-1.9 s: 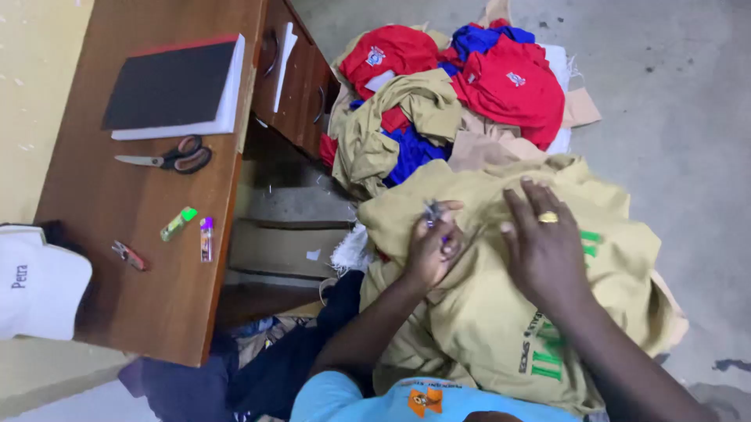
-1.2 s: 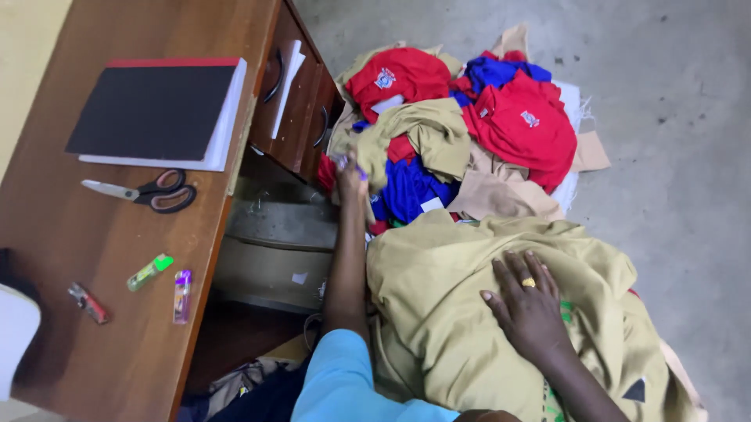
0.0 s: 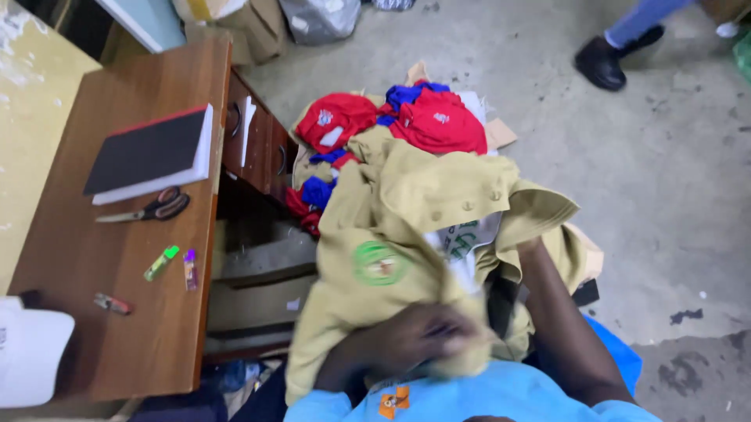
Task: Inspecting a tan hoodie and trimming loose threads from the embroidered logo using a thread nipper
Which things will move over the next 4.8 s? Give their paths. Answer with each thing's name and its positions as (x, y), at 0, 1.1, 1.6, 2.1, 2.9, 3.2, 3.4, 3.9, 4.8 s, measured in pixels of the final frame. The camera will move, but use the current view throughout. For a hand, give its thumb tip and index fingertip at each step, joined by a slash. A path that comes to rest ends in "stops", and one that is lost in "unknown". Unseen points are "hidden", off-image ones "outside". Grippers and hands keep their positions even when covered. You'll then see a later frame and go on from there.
tan hoodie with round green logo: (405, 240) (432, 240) (439, 248) (442, 232) (444, 238) (451, 229) (454, 216) (462, 212) (453, 214)
purple thread nipper: (439, 331) hidden hidden hidden (446, 266) (435, 266) (458, 241) stops
left hand: (460, 349)/(475, 341) (386, 294)/(387, 282) (472, 218)/(482, 214) (490, 316)/(515, 312) (453, 271)/(449, 232) (452, 262)/(451, 233) (460, 247)/(453, 214) (463, 258)/(463, 235) (460, 252)/(461, 232)
right hand: (497, 196)/(483, 189) (461, 307)/(443, 270) (505, 268)/(495, 261) (522, 265)/(497, 258) (477, 244)/(468, 235) (475, 242)/(476, 217) (474, 244)/(477, 216) (476, 247)/(476, 223) (477, 256)/(481, 228)

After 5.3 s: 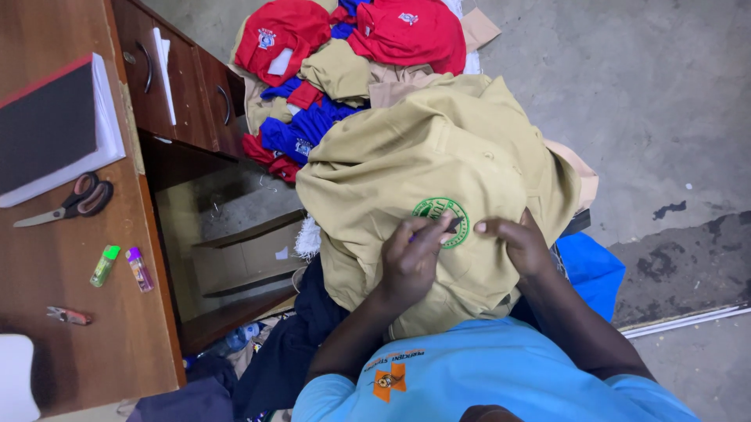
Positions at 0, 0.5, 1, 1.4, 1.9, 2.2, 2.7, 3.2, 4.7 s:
tan hoodie with round green logo: (434, 197) (423, 194) (428, 197) (428, 200) (420, 204) (426, 203) (434, 203) (439, 213) (443, 197)
purple thread nipper: (437, 230) (435, 251) (436, 255) (442, 256) (395, 259) (431, 261) (437, 289) (453, 323) (435, 233)
left hand: (445, 233)/(447, 213) (441, 256)/(439, 221) (442, 262)/(443, 240) (444, 260)/(448, 238) (416, 258)/(407, 224) (450, 265)/(431, 221) (450, 293)/(451, 259) (476, 327)/(486, 303) (444, 239)/(448, 215)
right hand: (475, 225)/(475, 194) (477, 246)/(519, 219) (467, 255)/(471, 256) (465, 259)/(466, 261) (519, 238)/(526, 206) (458, 270)/(466, 264) (498, 210)/(497, 201) (502, 305)/(479, 274) (479, 225)/(484, 199)

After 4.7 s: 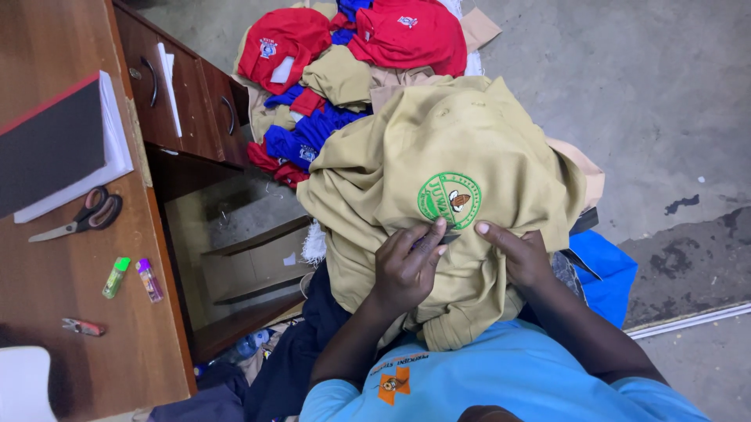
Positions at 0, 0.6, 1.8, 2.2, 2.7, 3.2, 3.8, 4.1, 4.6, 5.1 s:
right hand: (481, 228)/(486, 201) (476, 229)/(480, 205) (468, 231)/(474, 205) (476, 233)/(483, 207) (479, 230)/(486, 204) (482, 227)/(488, 202) (471, 232)/(481, 207) (473, 233)/(484, 206) (469, 239)/(478, 217) (468, 242)/(475, 222)

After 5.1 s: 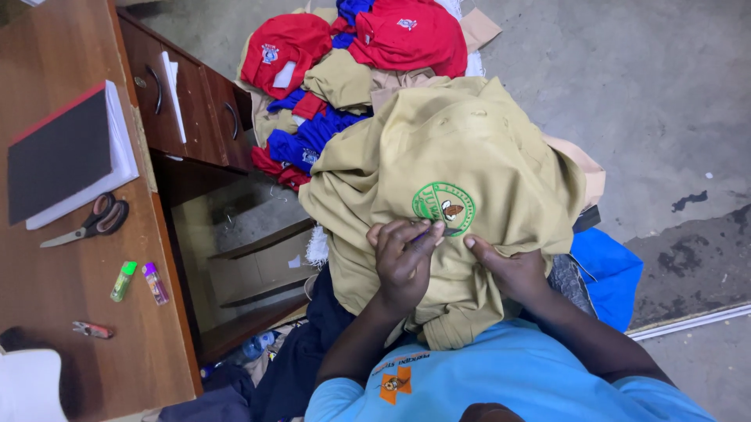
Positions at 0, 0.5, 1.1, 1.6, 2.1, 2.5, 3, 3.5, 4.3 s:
left hand: (441, 235)/(442, 228) (451, 240)/(450, 226) (446, 242)/(447, 228) (441, 234)/(438, 221) (438, 234)/(433, 221) (425, 232)/(417, 218) (436, 240)/(430, 228) (430, 242)/(425, 230) (430, 237)/(432, 228)
right hand: (468, 243)/(475, 223) (471, 247)/(477, 222) (467, 248)/(475, 225) (476, 264)/(479, 240) (472, 268)/(474, 245) (471, 266)/(474, 241) (465, 264)/(469, 238) (463, 264)/(468, 235) (462, 255)/(469, 223)

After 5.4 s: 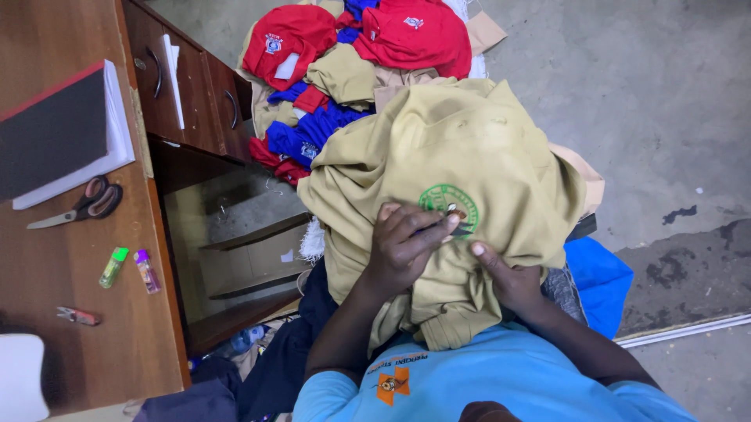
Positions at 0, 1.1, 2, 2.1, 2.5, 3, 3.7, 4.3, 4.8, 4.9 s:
purple thread nipper: (448, 234) (451, 254) (452, 259) (452, 259) (448, 262) (451, 259) (453, 255) (434, 256) (450, 247) (440, 249)
left hand: (448, 235)/(456, 224) (459, 253)/(454, 224) (461, 260)/(458, 230) (460, 259)/(459, 229) (455, 257)/(456, 226) (460, 257)/(458, 229) (459, 259)/(457, 229) (454, 244)/(452, 228) (451, 229)/(454, 232) (444, 229)/(449, 236)
right hand: (474, 247)/(486, 218) (472, 260)/(488, 234) (473, 258)/(484, 236) (472, 259)/(482, 239) (468, 257)/(478, 237) (470, 260)/(478, 241) (470, 261)/(479, 243) (473, 262)/(480, 242) (467, 260)/(474, 238) (468, 261)/(475, 239)

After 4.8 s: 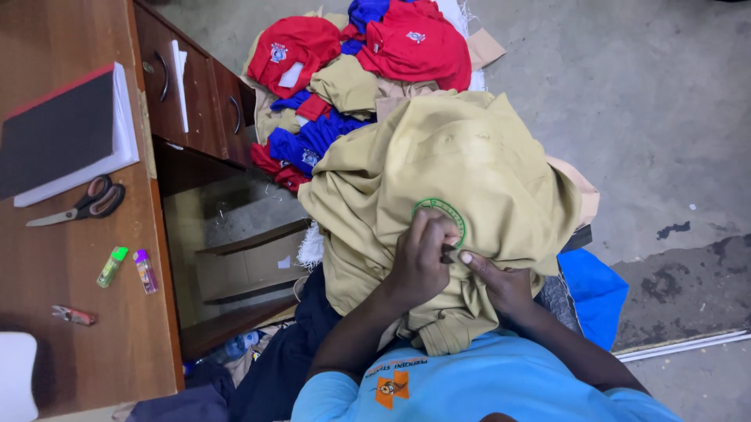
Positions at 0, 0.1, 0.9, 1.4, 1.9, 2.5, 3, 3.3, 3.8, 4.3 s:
purple thread nipper: (448, 251) (439, 253) (442, 251) (395, 245) (441, 234) (446, 235) (438, 237) (406, 254) (434, 260) (448, 254)
left hand: (449, 233)/(453, 236) (443, 233)/(447, 240) (446, 234)/(451, 240) (410, 234)/(389, 197) (442, 239)/(447, 221) (443, 241)/(444, 214) (440, 243)/(441, 219) (433, 246)/(425, 223) (438, 236)/(441, 232) (449, 234)/(452, 237)
right hand: (464, 266)/(472, 244) (466, 266)/(472, 245) (467, 261)/(474, 240) (504, 254)/(497, 237) (504, 253)/(495, 228) (497, 258)/(495, 232) (482, 262)/(487, 236) (477, 265)/(484, 239) (453, 264)/(455, 249) (486, 240)/(480, 234)

